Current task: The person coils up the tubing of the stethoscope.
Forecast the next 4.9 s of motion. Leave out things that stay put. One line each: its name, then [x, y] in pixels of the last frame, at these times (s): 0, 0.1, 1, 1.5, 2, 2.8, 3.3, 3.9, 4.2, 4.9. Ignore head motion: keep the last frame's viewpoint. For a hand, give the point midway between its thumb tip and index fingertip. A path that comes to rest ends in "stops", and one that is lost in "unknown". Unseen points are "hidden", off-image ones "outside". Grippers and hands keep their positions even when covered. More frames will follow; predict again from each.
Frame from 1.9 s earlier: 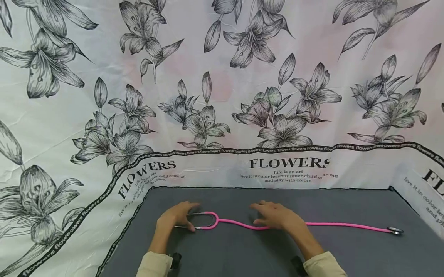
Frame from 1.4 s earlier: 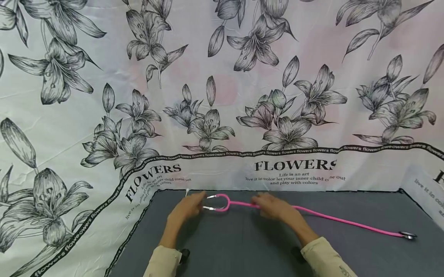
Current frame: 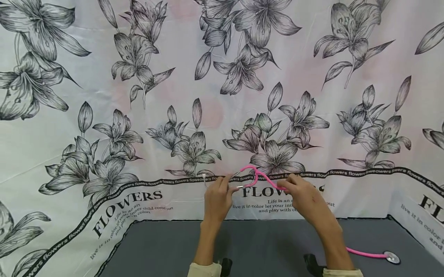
pink stethoscope: [268, 180] [266, 182] [266, 181] [257, 197] [264, 192] [264, 193] [258, 193] [253, 187] stops
left hand: [239, 181] [239, 181] [257, 189] [254, 190] [252, 189] [256, 190] [251, 185] [246, 180] [243, 179] [247, 185]
right hand: [284, 187] [284, 188] [255, 194] [256, 195] [265, 188] [271, 186] [258, 199] [250, 203] [247, 208] [250, 198]

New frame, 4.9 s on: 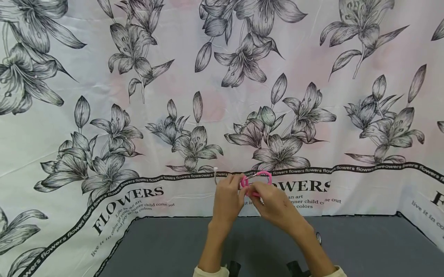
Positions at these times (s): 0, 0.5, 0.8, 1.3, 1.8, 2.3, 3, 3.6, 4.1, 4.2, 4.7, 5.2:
pink stethoscope: [250, 182] [259, 189] [260, 190] [263, 188] [267, 193] [277, 200] [260, 180] [253, 176] [242, 174] [240, 174] [246, 175] [252, 182]
left hand: [249, 182] [257, 184] [257, 183] [262, 186] [263, 191] [268, 192] [249, 171] [245, 167] [237, 165] [235, 166] [244, 170] [255, 174]
right hand: [253, 196] [263, 185] [263, 183] [266, 181] [270, 182] [280, 183] [260, 183] [252, 186] [245, 198] [242, 201] [248, 206] [260, 185]

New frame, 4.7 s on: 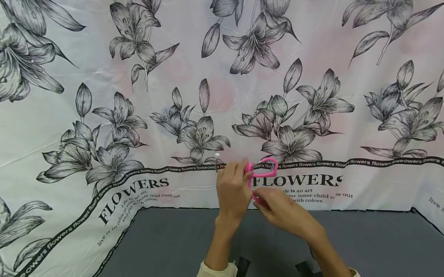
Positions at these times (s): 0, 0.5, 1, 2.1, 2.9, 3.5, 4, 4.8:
pink stethoscope: [255, 169] [262, 178] [268, 180] [275, 189] [278, 189] [284, 195] [283, 191] [271, 181]
left hand: [254, 165] [265, 169] [271, 176] [276, 191] [278, 186] [281, 192] [276, 186] [267, 175]
right hand: [257, 202] [270, 180] [280, 177] [285, 177] [285, 178] [290, 182] [288, 182] [273, 184]

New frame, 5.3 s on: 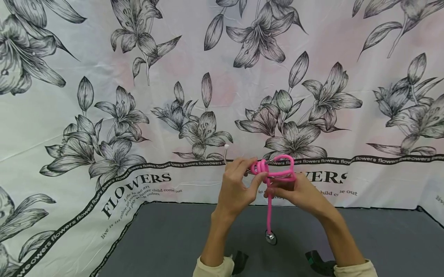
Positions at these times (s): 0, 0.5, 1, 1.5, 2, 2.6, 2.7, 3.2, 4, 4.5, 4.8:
pink stethoscope: [269, 172] [260, 167] [259, 166] [257, 168] [272, 185] [277, 194] [277, 195] [280, 196] [264, 174] [258, 168] [252, 164]
left hand: [266, 167] [258, 162] [257, 161] [255, 162] [273, 182] [279, 195] [279, 197] [279, 197] [261, 172] [257, 166] [252, 163]
right hand: [269, 186] [263, 192] [265, 192] [269, 198] [285, 176] [284, 179] [285, 180] [285, 183] [267, 188] [263, 184] [263, 173]

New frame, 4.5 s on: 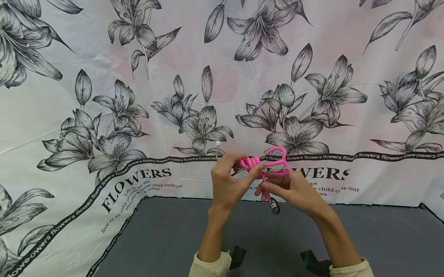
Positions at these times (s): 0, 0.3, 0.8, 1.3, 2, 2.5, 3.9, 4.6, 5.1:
pink stethoscope: [259, 165] [253, 160] [235, 158] [251, 162] [266, 179] [265, 178] [250, 164] [250, 165] [262, 172]
left hand: [258, 162] [253, 159] [238, 156] [251, 166] [266, 178] [265, 178] [250, 161] [253, 163] [263, 169]
right hand: [264, 180] [264, 170] [269, 175] [286, 154] [268, 177] [269, 178] [260, 191] [270, 186] [286, 163]

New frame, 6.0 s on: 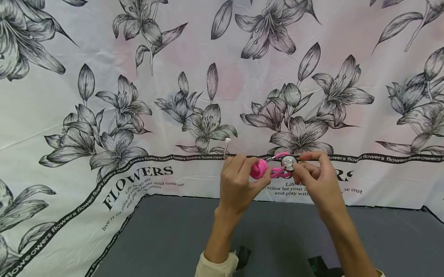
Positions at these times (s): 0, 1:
left hand: [266, 165] [275, 169]

